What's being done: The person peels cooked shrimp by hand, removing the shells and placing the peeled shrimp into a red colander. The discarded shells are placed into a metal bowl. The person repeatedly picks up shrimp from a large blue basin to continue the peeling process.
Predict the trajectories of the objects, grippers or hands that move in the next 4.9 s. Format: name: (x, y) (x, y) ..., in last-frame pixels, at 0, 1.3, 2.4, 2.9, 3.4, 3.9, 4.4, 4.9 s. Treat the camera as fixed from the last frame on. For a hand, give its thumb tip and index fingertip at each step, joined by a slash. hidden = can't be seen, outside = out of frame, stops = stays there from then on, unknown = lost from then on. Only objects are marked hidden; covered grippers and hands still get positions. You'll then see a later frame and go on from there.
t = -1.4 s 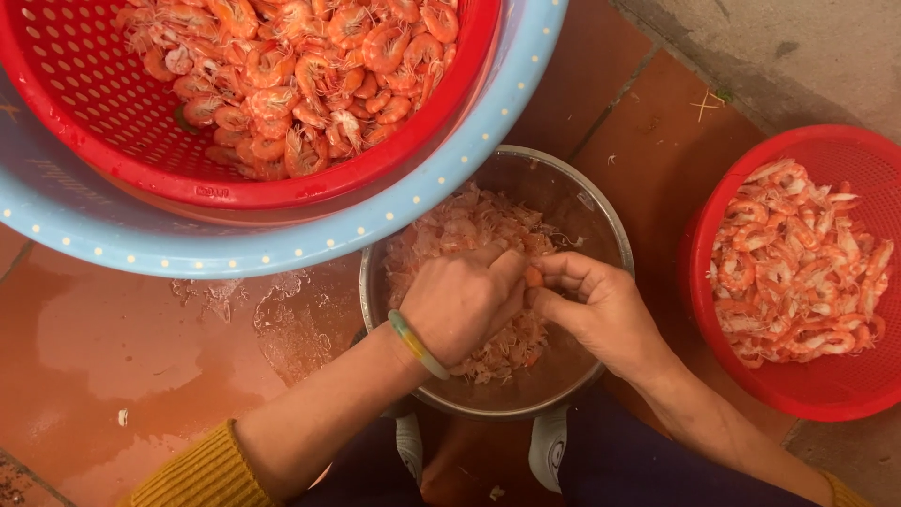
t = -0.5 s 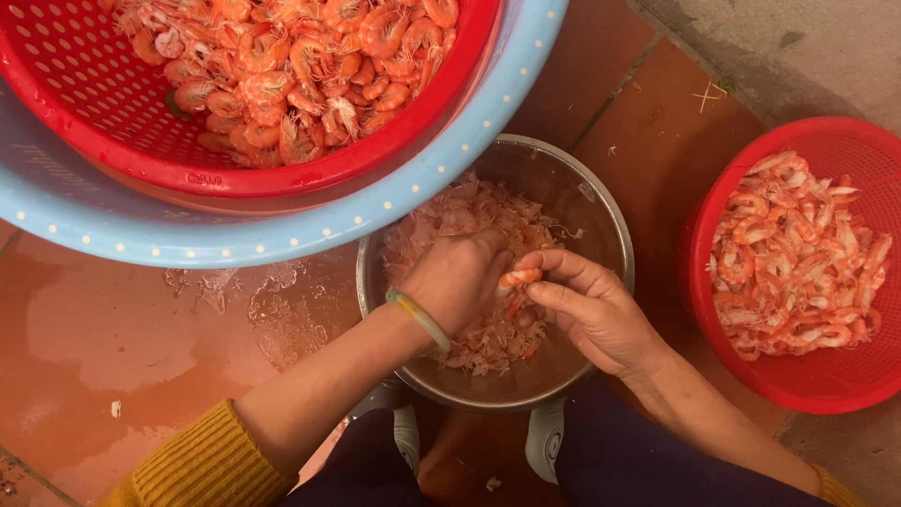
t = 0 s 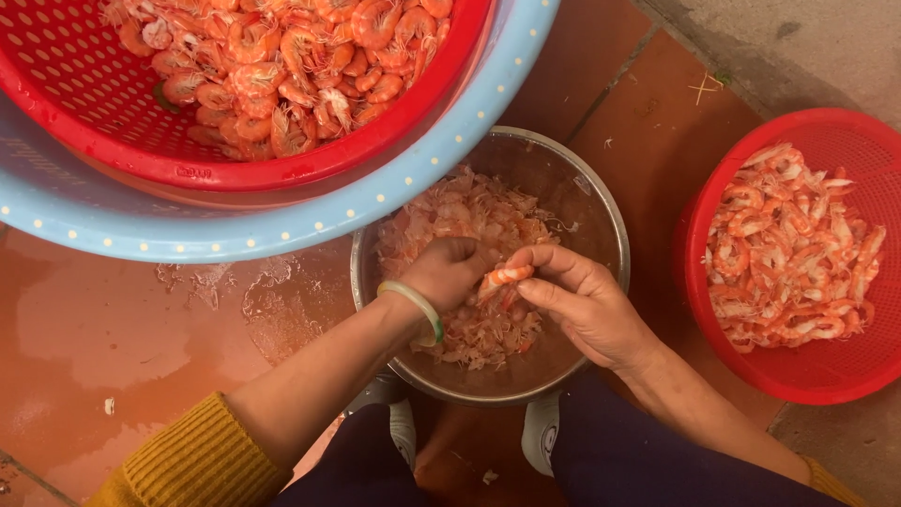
cooked orange shrimp: (507, 277) (508, 307) (516, 283) (512, 282) (516, 252) (500, 263) (497, 271) (512, 270)
left hand: (494, 252)/(497, 274) (508, 276)/(514, 274) (502, 279)/(508, 268) (493, 281)/(507, 270) (522, 280)/(524, 261) (501, 276)/(497, 266) (500, 290)/(502, 284) (517, 294)/(511, 299)
right hand: (519, 286)/(506, 263) (525, 302)/(508, 265) (518, 288)/(509, 276) (517, 290)/(503, 280) (524, 265)/(509, 257) (519, 283)/(508, 289) (518, 286)/(513, 274) (509, 280)/(501, 261)

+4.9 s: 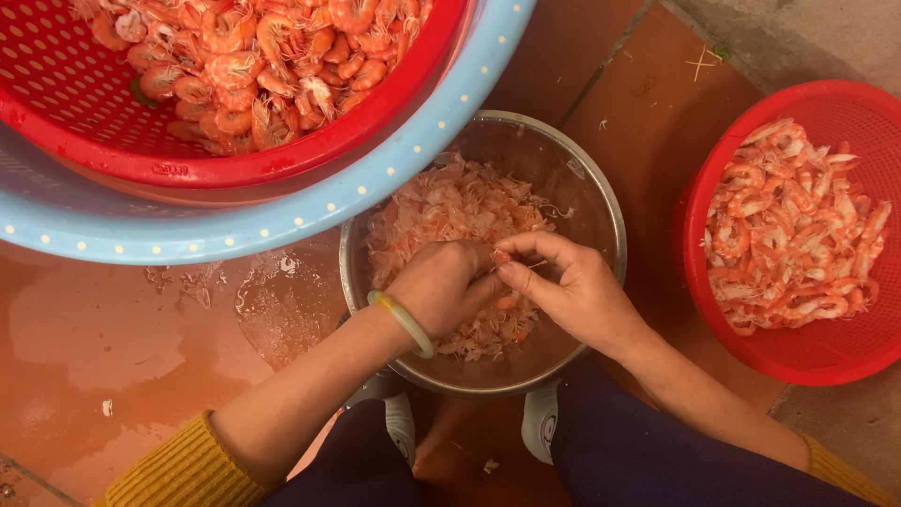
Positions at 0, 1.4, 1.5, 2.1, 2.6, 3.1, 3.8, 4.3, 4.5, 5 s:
cooked orange shrimp: (501, 259) (535, 225) (539, 228) (566, 248) hidden hidden hidden hidden hidden hidden
cooked orange shrimp: hidden hidden hidden hidden hidden hidden (461, 155) (526, 242) (523, 250) (525, 251)
left hand: (507, 283)/(502, 288) (521, 262)/(521, 266) (523, 265)/(522, 270) (486, 240)/(491, 226) (311, 64)/(322, 62) (190, 122)/(192, 110) (409, 148)/(403, 155) (494, 241)/(497, 233) (488, 243)/(496, 232) (451, 253)/(459, 245)
right hand: (497, 270)/(489, 250) (539, 232)/(534, 226) (545, 228)/(540, 223) (593, 222)/(583, 208) (726, 200)/(739, 166) (642, 242)/(631, 211) (560, 242)/(540, 187) (522, 259)/(508, 225) (518, 265)/(504, 235) (524, 268)/(510, 235)

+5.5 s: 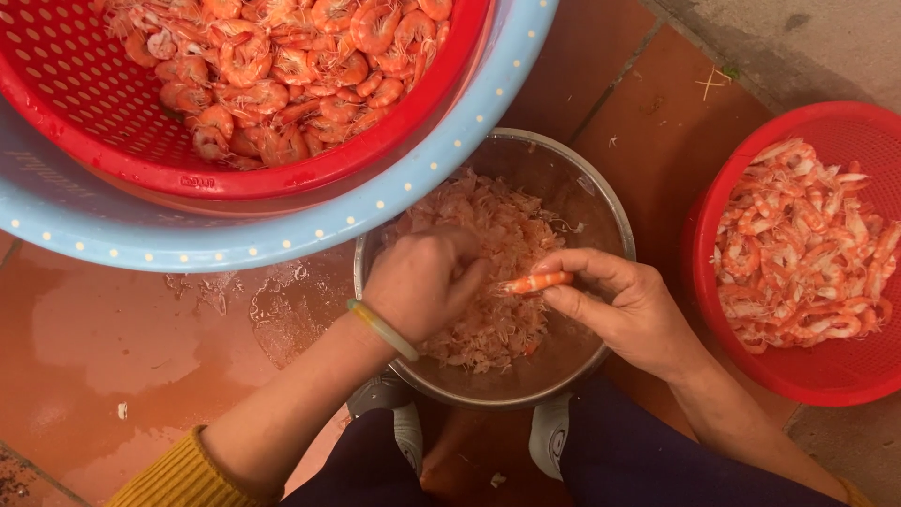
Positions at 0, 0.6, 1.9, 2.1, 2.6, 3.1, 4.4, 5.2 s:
cooked orange shrimp: (538, 283) (535, 293) (534, 284) (532, 291) (504, 338) hidden (499, 271) (518, 272)
left hand: (481, 270)/(477, 264) (499, 284)/(504, 291) (522, 286)/(528, 270) (516, 278)/(520, 277) (490, 288)/(490, 290) (529, 328)/(524, 320) (493, 291)/(498, 282) (516, 289)/(514, 296)
right hand: (546, 297)/(536, 268) (545, 306)/(529, 278) (535, 308)/(521, 250) (541, 311)/(523, 255) (526, 333)/(504, 311) (539, 332)/(511, 276) (527, 288)/(516, 289) (523, 291)/(512, 273)

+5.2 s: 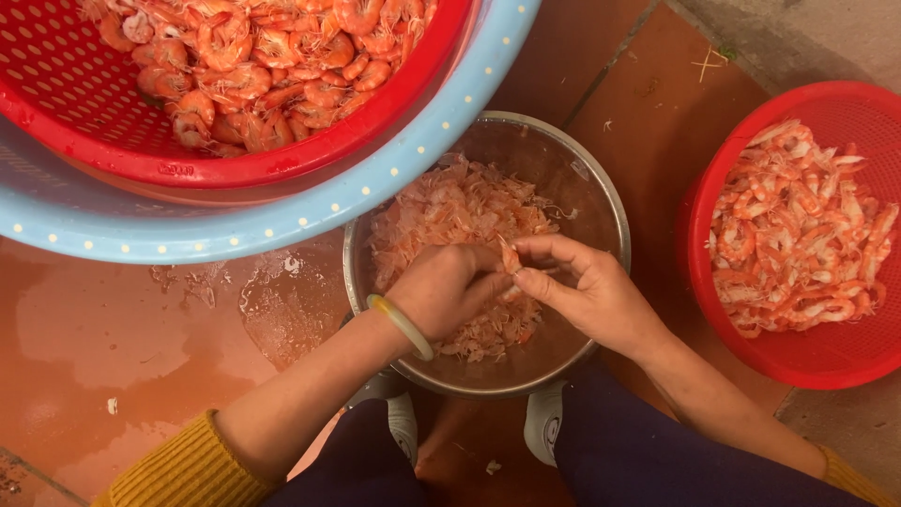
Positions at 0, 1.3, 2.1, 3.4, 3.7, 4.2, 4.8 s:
cooked orange shrimp: hidden hidden hidden (496, 250) (502, 263) (519, 263) (511, 282)
left hand: (508, 278)/(506, 285) (340, 51)/(351, 69) (328, 47)/(343, 15) (478, 267)/(465, 260) (470, 265)/(464, 262) (483, 278)/(491, 267) (487, 285)/(486, 290)

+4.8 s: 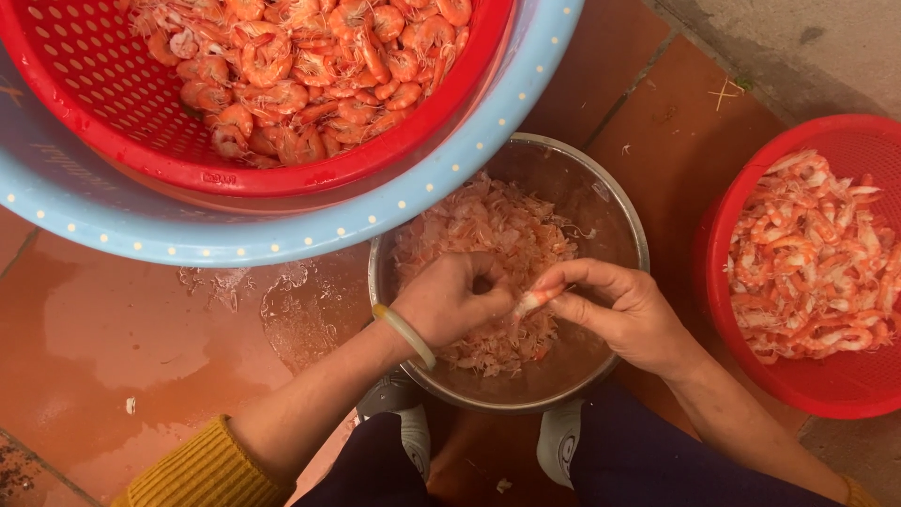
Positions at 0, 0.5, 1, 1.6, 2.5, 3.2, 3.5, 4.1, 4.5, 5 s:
cooked orange shrimp: (536, 299) (545, 283) (547, 270) (536, 282) (526, 312) (521, 320) (519, 323) (526, 295) (569, 255) hidden
left hand: (512, 300)/(509, 306) (510, 293)/(530, 257) (476, 295)/(485, 288) (523, 270)/(525, 269) (523, 292)/(522, 291) (534, 321)/(534, 317) (512, 295)/(518, 289) (507, 312)/(516, 308) (487, 319)/(491, 319) (351, 55)/(364, 55)
right hand: (542, 305)/(531, 283) (561, 287)/(555, 259) (562, 283)/(556, 247) (542, 298)/(530, 267) (547, 317)/(526, 261) (545, 333)/(514, 281) (534, 319)/(517, 312) (540, 291)/(525, 290) (597, 252)/(583, 241) (768, 244)/(792, 206)

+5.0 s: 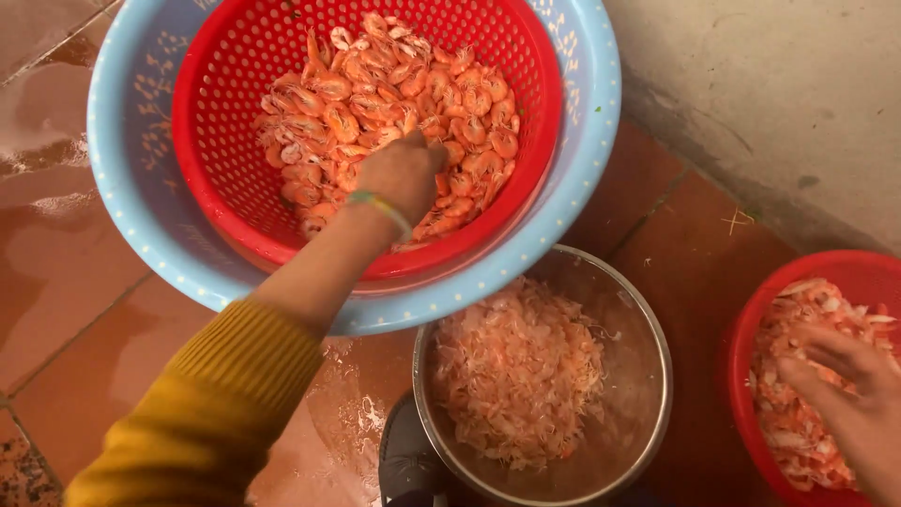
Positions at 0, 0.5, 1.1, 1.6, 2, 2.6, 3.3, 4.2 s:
cooked orange shrimp: hidden (498, 204) (574, 365) (572, 373) (575, 381) (581, 383) (574, 369) (568, 379)
left hand: (427, 181)/(436, 180) (490, 216)/(484, 239) (554, 363)/(551, 359) (539, 361)/(547, 350) (533, 363)/(540, 356) (531, 378)/(532, 379) (562, 360)/(561, 360) (563, 380)/(557, 375)
right hand: (783, 365)/(802, 332) (640, 372)/(628, 334) (574, 382)/(561, 352) (573, 388)/(561, 360) (588, 392)/(576, 363) (594, 393)/(580, 366) (571, 387)/(563, 356) (567, 398)/(558, 367)

